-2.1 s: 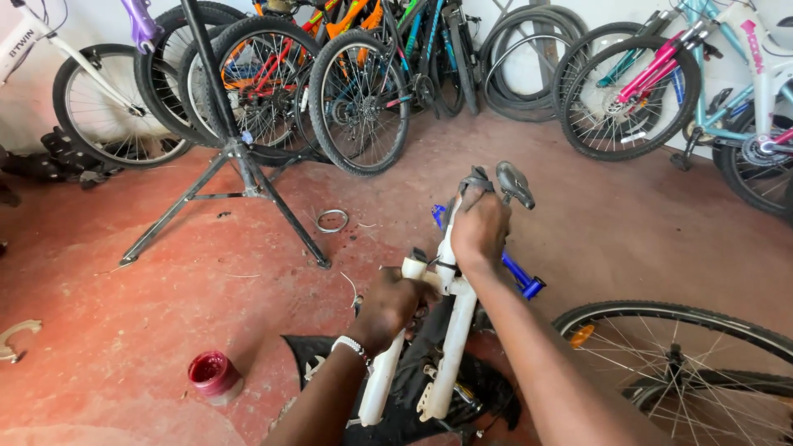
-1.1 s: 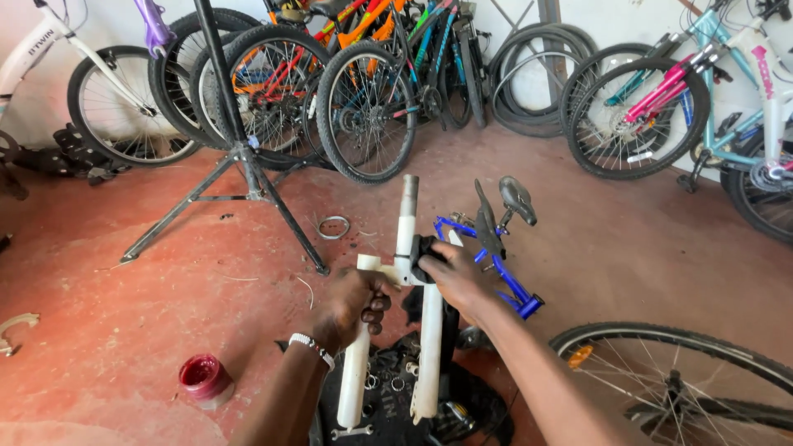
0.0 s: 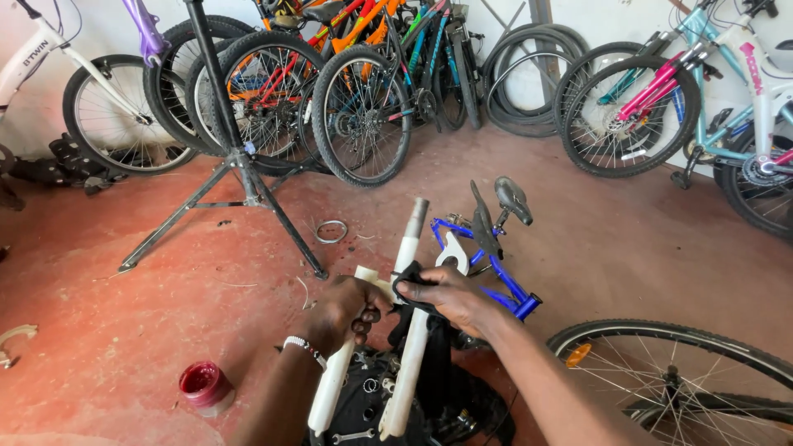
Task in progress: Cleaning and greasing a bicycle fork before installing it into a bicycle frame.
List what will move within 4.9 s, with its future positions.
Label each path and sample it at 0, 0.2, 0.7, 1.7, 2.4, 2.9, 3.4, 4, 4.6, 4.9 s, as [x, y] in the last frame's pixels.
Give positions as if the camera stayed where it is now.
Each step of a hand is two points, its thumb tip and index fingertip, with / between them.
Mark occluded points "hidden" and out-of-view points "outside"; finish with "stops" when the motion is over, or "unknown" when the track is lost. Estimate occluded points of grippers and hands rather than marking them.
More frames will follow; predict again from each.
white bicycle fork: [394, 290] [388, 288] [390, 283] [397, 285] [410, 287] [405, 291] [389, 272] [370, 267] [358, 261] [361, 258]
black cleaning cloth: [421, 304] [417, 299] [406, 272] [422, 299] [440, 307] [438, 323] [431, 293] [447, 262] [413, 256] [417, 299]
left hand: [385, 306]/[370, 302] [383, 301]/[360, 295] [381, 294]/[361, 291] [383, 301]/[366, 295] [406, 303]/[398, 296] [392, 307]/[379, 298] [383, 287]/[367, 285] [371, 274]/[353, 278] [364, 270]/[348, 276] [364, 269]/[348, 273]
right hand: [392, 291]/[405, 298] [393, 283]/[404, 305] [391, 264]/[409, 296] [396, 279]/[402, 282] [411, 269]/[421, 277] [387, 260]/[414, 288] [418, 253]/[421, 254] [477, 225]/[475, 232] [409, 285]/[414, 274] [428, 265]/[432, 275]

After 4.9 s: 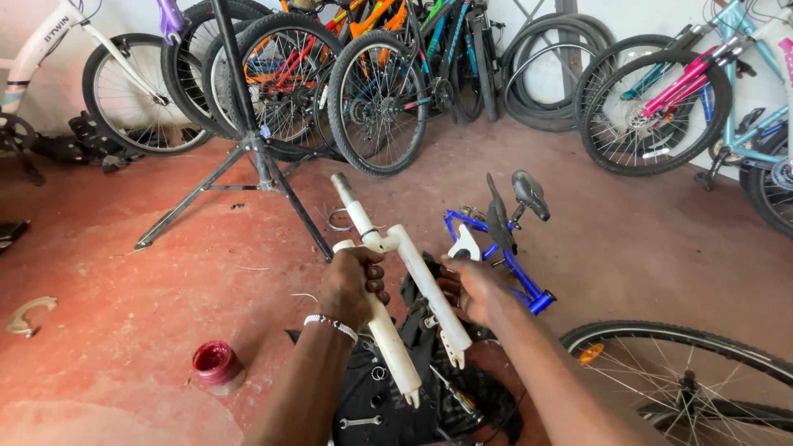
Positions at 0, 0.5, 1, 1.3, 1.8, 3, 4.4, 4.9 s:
white bicycle fork: [378, 247] [370, 248] [379, 243] [385, 244] [392, 238] [396, 263] [454, 307] [449, 307]
black cleaning cloth: [430, 291] [459, 278] [417, 266] [428, 254] [463, 233] [429, 284] [466, 303] [469, 318]
left hand: [380, 258]/[364, 261] [371, 258]/[355, 261] [357, 222]/[365, 259] [364, 217]/[368, 260] [321, 208]/[374, 259] [355, 222]/[387, 281] [431, 276]/[447, 323] [425, 265]/[441, 324]
right hand: [443, 257]/[447, 268] [473, 230]/[485, 234] [414, 269]/[434, 247] [432, 253]/[441, 274] [484, 202]/[481, 253] [405, 246]/[441, 272] [488, 212]/[498, 223] [504, 206]/[484, 224]

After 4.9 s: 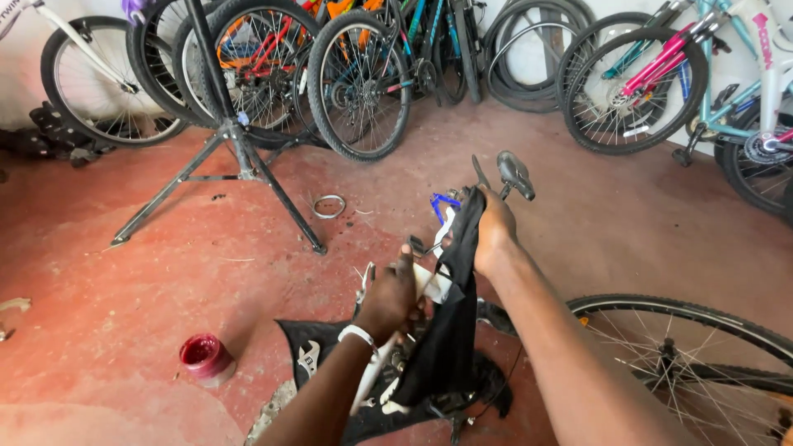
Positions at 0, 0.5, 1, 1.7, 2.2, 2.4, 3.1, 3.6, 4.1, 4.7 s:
white bicycle fork: [434, 286] [409, 294] [412, 297] [418, 302] [413, 296] [422, 298] [430, 291] [410, 285] [366, 251] [376, 253]
black cleaning cloth: [454, 297] [431, 273] [433, 282] [442, 286] [433, 276] [447, 278] [444, 239] [452, 226] [459, 257] [403, 240]
left hand: [407, 245]/[426, 304] [419, 265]/[406, 304] [411, 267]/[408, 292] [401, 278]/[405, 291] [405, 259]/[406, 285] [411, 278]/[407, 292] [414, 270]/[415, 282] [402, 260]/[391, 274] [339, 231]/[351, 256] [341, 224]/[357, 256]
right hand: [485, 184]/[466, 203] [463, 190]/[451, 199] [450, 187]/[452, 203] [454, 173]/[452, 215] [453, 182]/[455, 200] [461, 158]/[456, 190] [452, 172]/[461, 185] [469, 162]/[477, 190] [459, 178]/[469, 193] [385, 246]/[390, 220]

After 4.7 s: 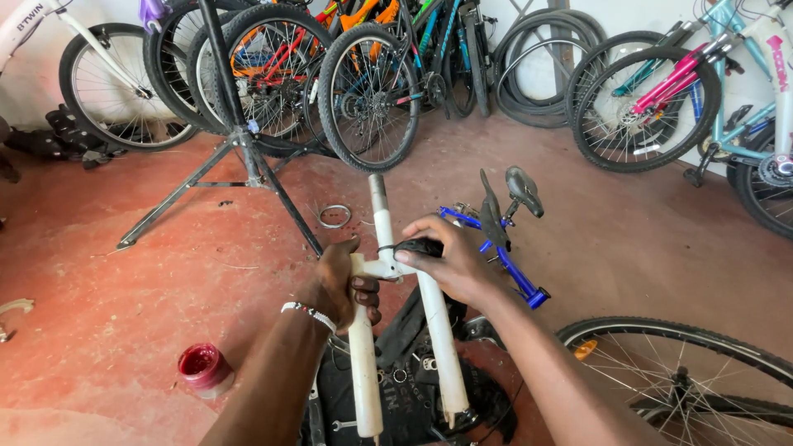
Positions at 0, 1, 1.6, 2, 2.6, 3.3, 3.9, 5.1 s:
white bicycle fork: [390, 266] [406, 266] [406, 263] [420, 271] [421, 267] [425, 268] [426, 244] [436, 227]
black cleaning cloth: [418, 254] [433, 258] [425, 249] [437, 244] [467, 229] [435, 212] [445, 207] [465, 251]
left hand: [356, 236]/[372, 269] [389, 255]/[390, 267] [388, 256]/[389, 269] [401, 260]/[402, 271] [412, 256]/[414, 268] [417, 241]/[429, 244] [387, 228]/[372, 225] [399, 232]/[392, 245]
right hand: [400, 260]/[405, 234] [412, 255]/[416, 260] [411, 242]/[410, 247] [430, 238]/[427, 243] [506, 194]/[497, 205] [397, 231]/[415, 230] [427, 222]/[431, 219] [454, 226]/[457, 218]

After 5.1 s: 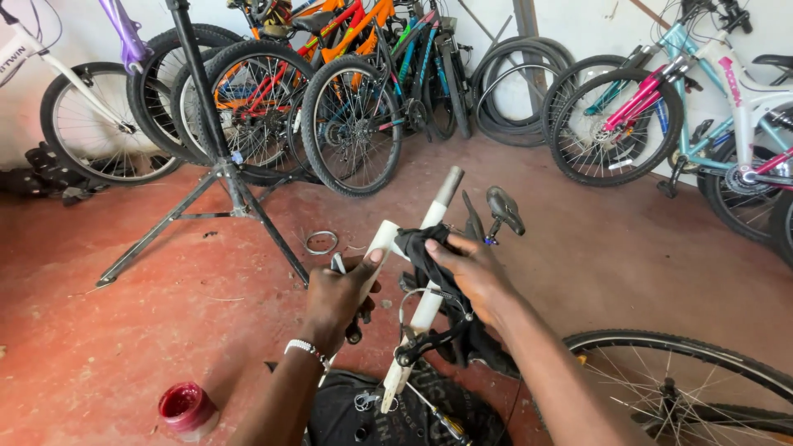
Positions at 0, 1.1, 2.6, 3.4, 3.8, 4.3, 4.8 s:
white bicycle fork: [411, 250] [409, 236] [415, 230] [412, 227] [439, 229] [415, 228] [352, 237]
black cleaning cloth: [440, 273] [494, 278] [423, 295] [429, 298] [459, 299] [439, 301] [442, 329]
left hand: [374, 257]/[369, 270] [363, 241]/[363, 258] [396, 301]/[388, 300] [359, 269]/[382, 261] [349, 270]/[343, 255] [346, 239]/[403, 254] [307, 228]/[339, 264]
right hand: [427, 248]/[431, 240] [548, 197]/[553, 209] [434, 249]/[428, 247] [441, 250]/[431, 246] [466, 249]/[456, 248] [459, 237]/[451, 242] [427, 244]/[438, 258]

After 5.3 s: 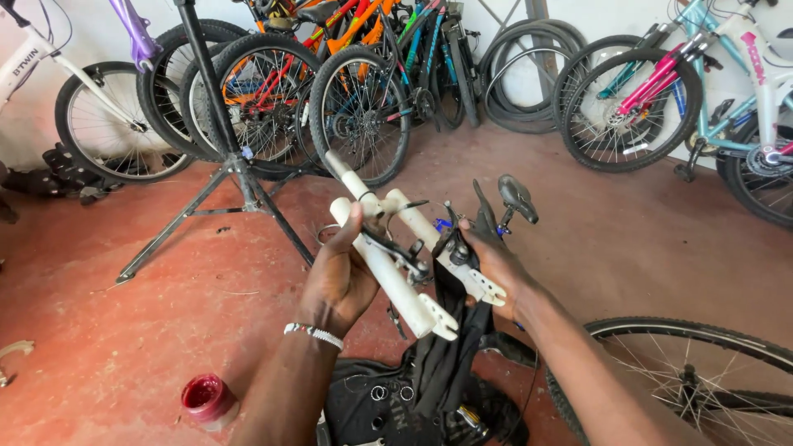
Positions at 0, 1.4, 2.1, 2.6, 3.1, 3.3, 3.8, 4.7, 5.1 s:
white bicycle fork: [374, 213] [344, 227] [348, 220] [344, 225] [347, 230] [339, 233] [376, 231] [358, 238] [398, 264]
black cleaning cloth: [451, 322] [443, 316] [428, 321] [425, 330] [422, 339] [430, 283] [450, 291] [509, 288] [444, 272]
left hand: [349, 211]/[366, 216] [361, 216]/[363, 229] [369, 222]/[363, 229] [360, 228]/[357, 237] [363, 232]/[358, 243] [349, 225]/[350, 239] [367, 231]/[373, 250] [376, 248]/[369, 259] [412, 271]/[404, 283]
right hand: [463, 222]/[451, 247] [417, 283]/[428, 263] [414, 265]/[443, 270] [404, 269]/[387, 271] [408, 283]/[404, 282] [470, 240]/[473, 237] [466, 242]/[456, 246] [567, 225]/[560, 229] [435, 226]/[440, 225]

